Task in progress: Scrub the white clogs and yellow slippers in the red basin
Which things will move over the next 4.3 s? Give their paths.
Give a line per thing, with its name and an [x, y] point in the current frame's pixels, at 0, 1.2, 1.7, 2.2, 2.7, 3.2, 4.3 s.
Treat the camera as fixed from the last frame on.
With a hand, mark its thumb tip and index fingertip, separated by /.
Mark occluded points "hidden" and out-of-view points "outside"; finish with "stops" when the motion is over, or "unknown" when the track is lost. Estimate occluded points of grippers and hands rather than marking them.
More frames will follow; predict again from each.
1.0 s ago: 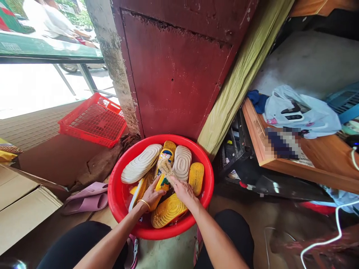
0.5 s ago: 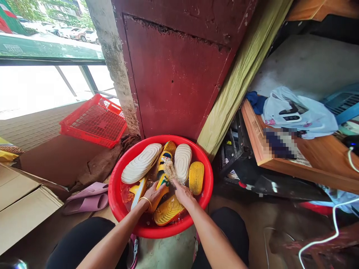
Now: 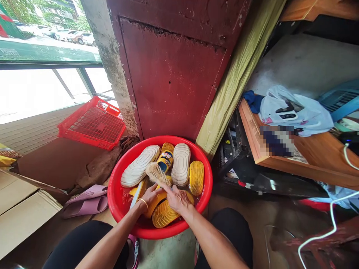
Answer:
scrub brush with blue handle tip: [159, 177] [164, 167] [163, 167] [176, 162] [175, 164] [176, 164] [184, 159]
yellow slipper with green dinosaur: [157, 197] [153, 189] [150, 189] [153, 184] [155, 163] [146, 151] [154, 155]
yellow slipper with teal lining: [170, 211] [170, 211] [170, 211] [170, 211] [170, 211] [170, 211] [174, 197]
left hand: [165, 190]/[167, 183] [154, 176]/[164, 182] [151, 179]/[160, 185] [149, 177]/[156, 179] [151, 174]/[148, 169] [143, 156]/[139, 151] [173, 203]/[176, 187]
right hand: [172, 193]/[166, 180] [172, 187]/[168, 175] [173, 188]/[167, 176] [182, 181]/[178, 170] [181, 183]/[178, 172] [181, 181]/[180, 171] [186, 178]/[185, 168]

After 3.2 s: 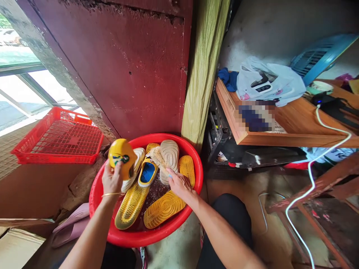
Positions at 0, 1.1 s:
scrub brush with blue handle tip: [161, 162] [168, 155]
yellow slipper with green dinosaur: [122, 158] [134, 159]
yellow slipper with teal lining: [165, 208] [161, 198]
left hand: [120, 163]/[116, 159] [162, 204]/[165, 187]

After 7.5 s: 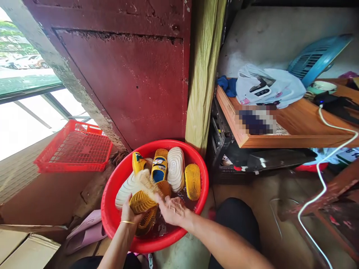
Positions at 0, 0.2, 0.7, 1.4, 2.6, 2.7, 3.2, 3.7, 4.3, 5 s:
scrub brush with blue handle tip: [150, 185] [137, 194] [157, 185] [160, 177] [175, 167] [176, 167] [149, 179] [153, 181] [146, 198] [161, 182]
yellow slipper with teal lining: [148, 198] [152, 196] [150, 196] [138, 194] [139, 181] [144, 182] [155, 186] [158, 188] [156, 188] [158, 195]
left hand: [138, 195]/[143, 189] [138, 197]/[142, 189] [144, 190]/[149, 189] [133, 198]/[135, 192] [115, 191]/[130, 184] [122, 190]/[132, 184] [140, 189]/[150, 185] [149, 190]/[153, 187] [147, 192]/[152, 189] [153, 191]/[156, 192]
right hand: [164, 211]/[155, 195] [155, 214]/[146, 199] [166, 211]/[159, 194] [167, 195]/[166, 181] unknown

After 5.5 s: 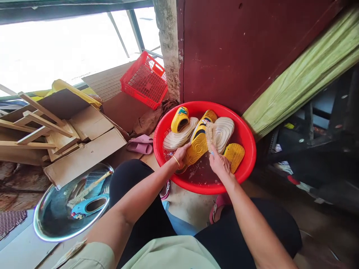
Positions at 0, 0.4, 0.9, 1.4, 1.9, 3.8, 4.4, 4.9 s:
scrub brush with blue handle tip: [211, 140] [219, 142] [216, 144] [221, 138] [234, 131] [197, 144] [225, 138] [228, 139]
yellow slipper with teal lining: [195, 150] [199, 148] [197, 139] [204, 150] [199, 115] [198, 122] stops
white clog: [222, 134] [222, 134] [222, 134] [222, 134] [222, 134] [214, 147] [202, 147] [202, 149]
left hand: [192, 143]/[196, 146] [197, 146]/[199, 147] [192, 148]/[193, 143] [192, 157]/[193, 153] [197, 129]/[196, 121] [196, 151]/[192, 145] [190, 147]/[190, 141] [187, 143]/[186, 142]
right hand: [210, 158]/[210, 146] [217, 156]/[217, 146] [216, 158]/[217, 149] [218, 156]/[220, 146] [232, 149]/[233, 139] [203, 168]/[200, 152] [216, 156]/[218, 145] [225, 154]/[225, 144]

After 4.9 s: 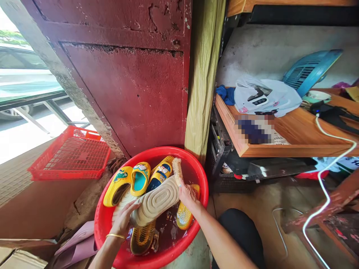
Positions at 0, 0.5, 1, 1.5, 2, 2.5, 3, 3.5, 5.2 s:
scrub brush with blue handle tip: [178, 173] [184, 176] [164, 185] [177, 167] [166, 170] [182, 177] [155, 179] [161, 174] [145, 194]
white clog: [157, 201] [159, 200] [155, 200] [155, 200] [150, 193] [142, 191] [146, 200] [153, 199] hidden
left hand: [140, 205]/[140, 203] [138, 203]/[140, 202] [162, 209]/[162, 191] [154, 210]/[156, 194] [152, 205]/[148, 190] [143, 190]/[144, 186] [143, 193]/[144, 186] [153, 198]/[153, 188] unknown
right hand: [182, 189]/[180, 179] [186, 188]/[183, 179] [176, 208]/[170, 192] [179, 189]/[176, 178] [174, 192]/[170, 179] [187, 192]/[185, 183] [166, 201]/[159, 189] [171, 195]/[164, 184] [159, 220]/[151, 204]

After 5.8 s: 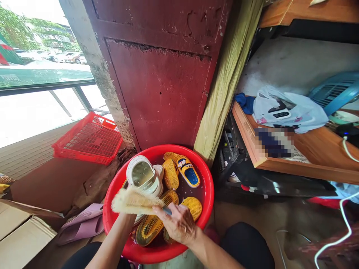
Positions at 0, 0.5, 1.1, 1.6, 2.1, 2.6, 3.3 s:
scrub brush with blue handle tip: [137, 203] [189, 171] [192, 177] [192, 175] [191, 172] [181, 181] [181, 182]
yellow honeycomb insole: [155, 220] [155, 220] [155, 220] [160, 211] stops
right hand: [166, 215]/[155, 203] [193, 191]/[195, 176] [191, 198]/[197, 183] [191, 195]/[193, 185] [189, 189]/[193, 176] [187, 202]/[184, 187] [186, 202]/[184, 187]

